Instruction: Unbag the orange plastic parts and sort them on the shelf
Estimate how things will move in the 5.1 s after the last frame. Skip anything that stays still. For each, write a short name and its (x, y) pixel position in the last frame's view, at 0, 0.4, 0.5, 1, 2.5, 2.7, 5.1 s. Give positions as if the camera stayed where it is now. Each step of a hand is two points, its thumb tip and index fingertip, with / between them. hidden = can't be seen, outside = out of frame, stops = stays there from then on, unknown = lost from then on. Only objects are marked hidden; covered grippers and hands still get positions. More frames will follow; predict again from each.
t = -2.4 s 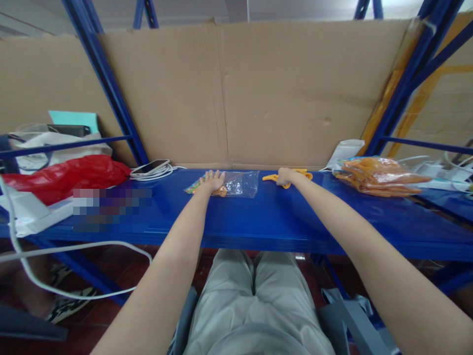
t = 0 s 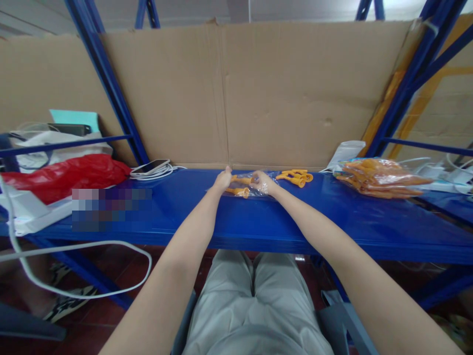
clear plastic bag: (245, 184) (241, 185) (241, 185) (240, 185) (222, 184) (221, 183) (242, 187)
orange plastic part: (236, 192) (236, 192) (236, 192) (237, 193) (208, 190) (208, 189) (235, 192)
orange plastic part: (242, 181) (243, 181) (243, 181) (244, 181) (216, 179) (215, 179) (240, 181)
orange plastic part: (293, 180) (293, 180) (293, 180) (293, 180) (276, 187) (271, 185) (255, 176)
right hand: (251, 185)/(250, 177) (252, 184)/(250, 183) (252, 185)/(248, 183) (252, 185)/(246, 183) (273, 186)/(266, 180) (275, 183)/(270, 182) (262, 178)/(261, 179)

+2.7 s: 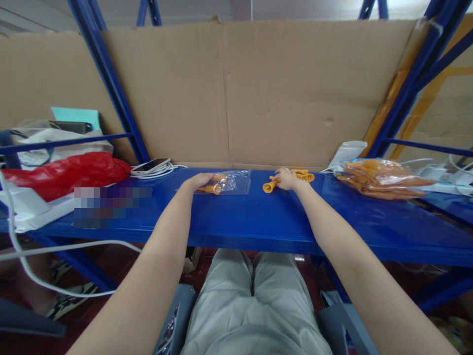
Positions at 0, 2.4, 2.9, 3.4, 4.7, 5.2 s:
clear plastic bag: (222, 182) (243, 186) (240, 186) (240, 185) stops
orange plastic part: (208, 188) (238, 191) stops
orange plastic part: (216, 178) (241, 180) stops
orange plastic part: (272, 184) (256, 175) (256, 175) (254, 177) (255, 173) (248, 174)
left hand: (215, 174)/(215, 179) (249, 168)/(253, 169) unknown
right hand: (276, 183)/(271, 182) (263, 178)/(261, 179) (256, 176)/(255, 177) (254, 187)/(250, 176) (255, 175)/(256, 173) (255, 178)/(253, 176)

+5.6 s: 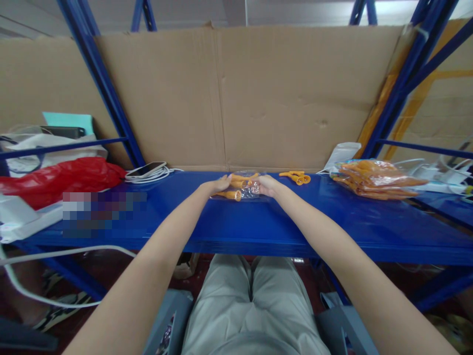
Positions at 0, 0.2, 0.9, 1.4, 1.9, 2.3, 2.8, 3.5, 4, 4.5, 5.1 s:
orange plastic part: (245, 178) (246, 180) (246, 182) (244, 186) (243, 186) (243, 185) (243, 186) (246, 185) (238, 183) stops
orange plastic part: (294, 177) (294, 177) (294, 177) (294, 177) (294, 177) (294, 177) (294, 177) (291, 175) (289, 174) (278, 181) (279, 182)
right hand: (249, 180)/(249, 180) (247, 181)/(249, 182) (250, 181)/(248, 184) (247, 186)/(248, 186) (244, 193)/(242, 192) (249, 190)/(247, 193) (246, 194)/(242, 194) (266, 178)/(264, 180) (292, 181)/(290, 177) (278, 180)/(270, 175) (283, 185)/(278, 183)

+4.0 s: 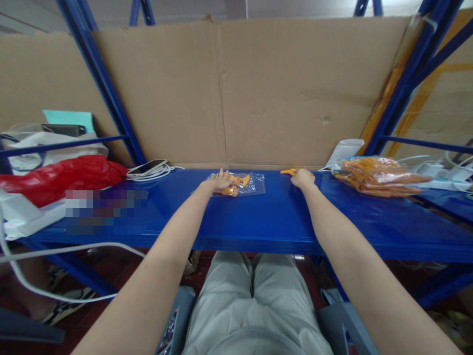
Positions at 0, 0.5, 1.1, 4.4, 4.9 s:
orange plastic part: (291, 172) (279, 179) (280, 180) (247, 183) (248, 182)
left hand: (233, 177)/(228, 171) (227, 176)/(222, 171) (228, 176)/(223, 171) (223, 164)/(226, 170) unknown
right hand: (293, 178)/(292, 174) (279, 178)/(271, 173) (285, 182)/(279, 180) (266, 189)/(259, 184) (265, 188)/(257, 181)

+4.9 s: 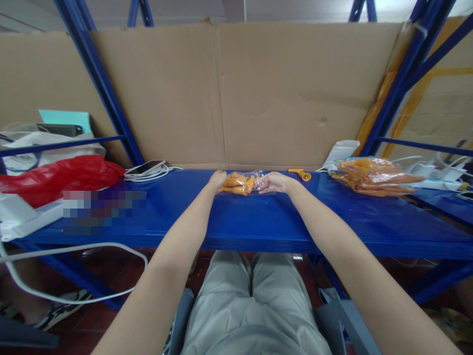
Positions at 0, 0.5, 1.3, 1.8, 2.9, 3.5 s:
orange plastic part: (302, 174) (302, 174) (302, 174) (303, 173) hidden (281, 179)
right hand: (263, 188)/(255, 181) (260, 189)/(253, 185) (287, 174)/(282, 173) (304, 178)/(310, 172) unknown

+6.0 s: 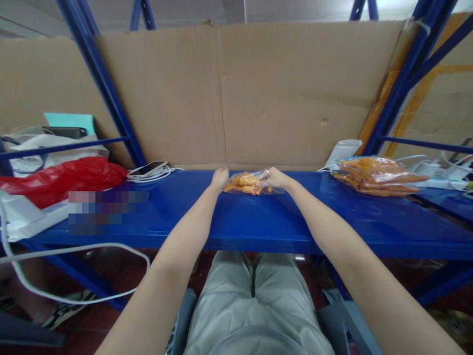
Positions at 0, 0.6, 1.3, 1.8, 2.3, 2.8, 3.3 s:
left hand: (228, 169)/(232, 172) (246, 175)/(245, 176) (248, 173)/(249, 175) stops
right hand: (256, 186)/(257, 187) (252, 188)/(253, 188) (251, 184)/(251, 182) (263, 186)/(257, 182) (264, 186)/(268, 185) stops

